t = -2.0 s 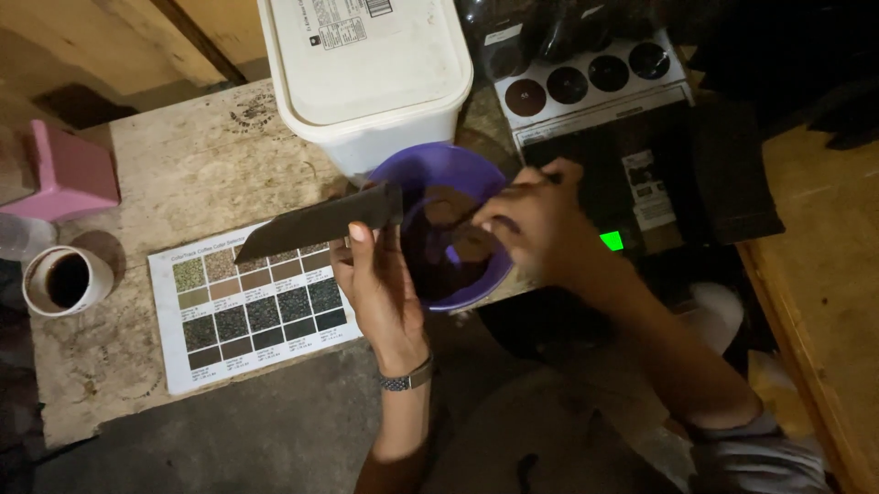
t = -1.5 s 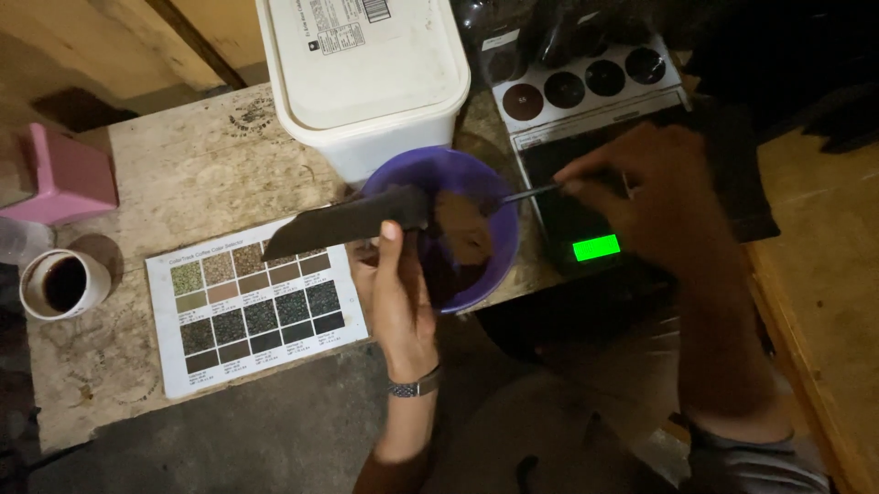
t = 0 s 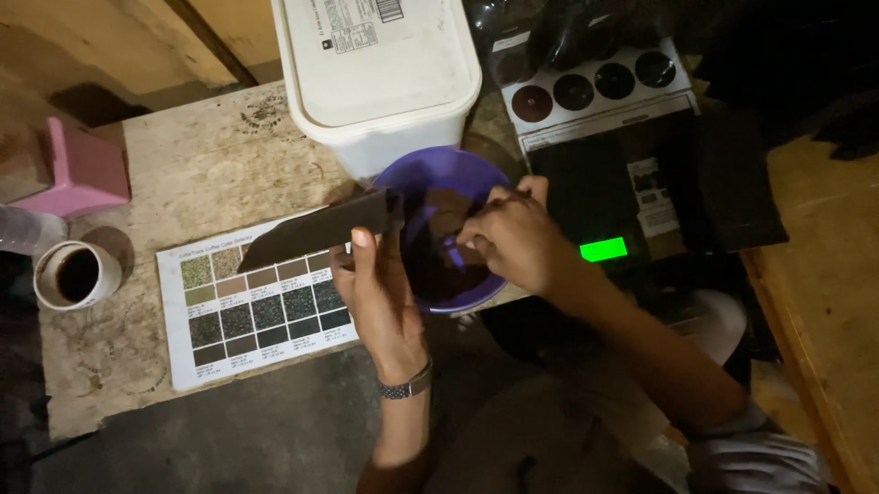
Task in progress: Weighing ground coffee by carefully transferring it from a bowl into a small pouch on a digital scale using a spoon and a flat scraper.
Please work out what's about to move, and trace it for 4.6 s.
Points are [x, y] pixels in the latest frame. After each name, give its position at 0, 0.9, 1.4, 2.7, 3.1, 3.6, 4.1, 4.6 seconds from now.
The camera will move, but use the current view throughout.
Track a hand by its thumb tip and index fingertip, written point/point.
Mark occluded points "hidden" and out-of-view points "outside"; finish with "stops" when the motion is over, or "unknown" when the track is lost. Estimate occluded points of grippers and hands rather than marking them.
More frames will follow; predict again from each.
small black pouch: [325, 229] [373, 225] [418, 216] [446, 215] [457, 193] [460, 191] [626, 147] [602, 179]
metal spoon: [457, 242] [518, 196] [516, 205] hidden hidden hidden [492, 219] [492, 219]
left hand: [365, 230]/[356, 227] [420, 233]/[395, 209] [448, 239]/[449, 254] [389, 227]/[491, 206] [433, 228]/[352, 204] [454, 235]/[372, 188] [471, 228]/[403, 180] [476, 229]/[409, 182]
right hand: [470, 237]/[468, 248] [563, 189]/[562, 183] [550, 215]/[550, 201] [498, 205]/[496, 195] [519, 173]/[521, 170] [518, 174]/[523, 164] [706, 122]/[714, 114] [696, 141]/[697, 140]

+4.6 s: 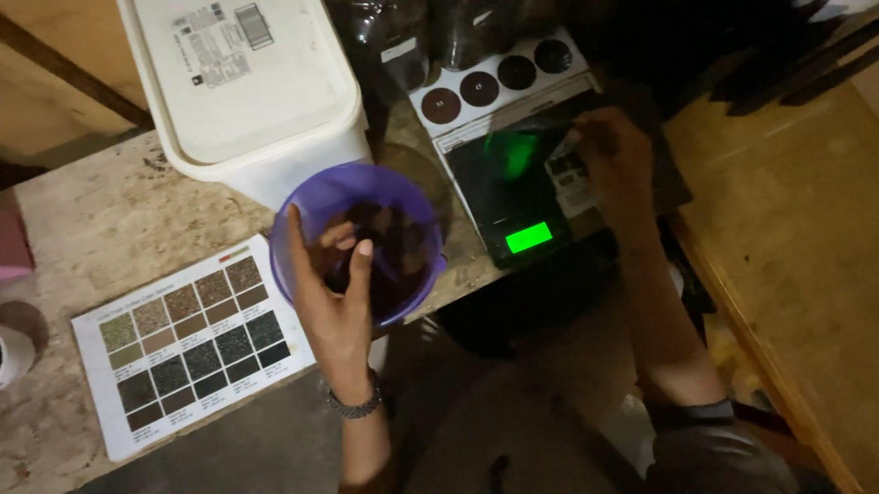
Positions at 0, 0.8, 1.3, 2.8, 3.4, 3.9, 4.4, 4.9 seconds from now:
small black pouch: [508, 172] [505, 170] [505, 170] [505, 170] [512, 168] [390, 207] [285, 244] [213, 271]
left hand: [368, 244]/[289, 209] [371, 244]/[291, 210] [379, 238]/[303, 210] [401, 256]/[363, 205] [468, 233]/[488, 212] [357, 243]/[406, 166] [259, 277]/[307, 218] [175, 304]/[204, 243]
right hand: [574, 124]/[577, 123] [598, 180]/[656, 121] [591, 185]/[635, 159] [599, 157]/[600, 144] [584, 135]/[591, 133] [487, 208]/[484, 208] [411, 228]/[426, 163] [394, 208]/[397, 200]

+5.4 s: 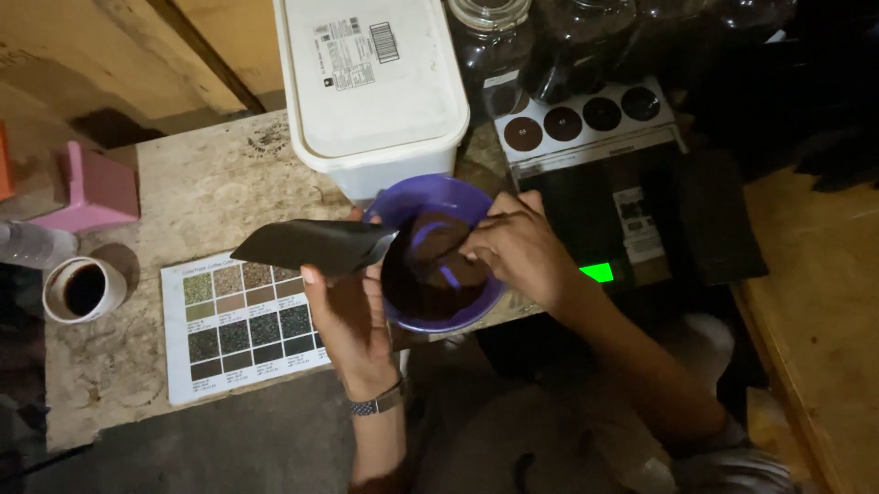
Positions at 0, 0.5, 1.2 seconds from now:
left hand: [303, 260]/[331, 222] [322, 255]/[335, 224] [325, 262]/[329, 217]
right hand: [470, 253]/[472, 264] [492, 248]/[494, 244] [474, 263]/[463, 266]

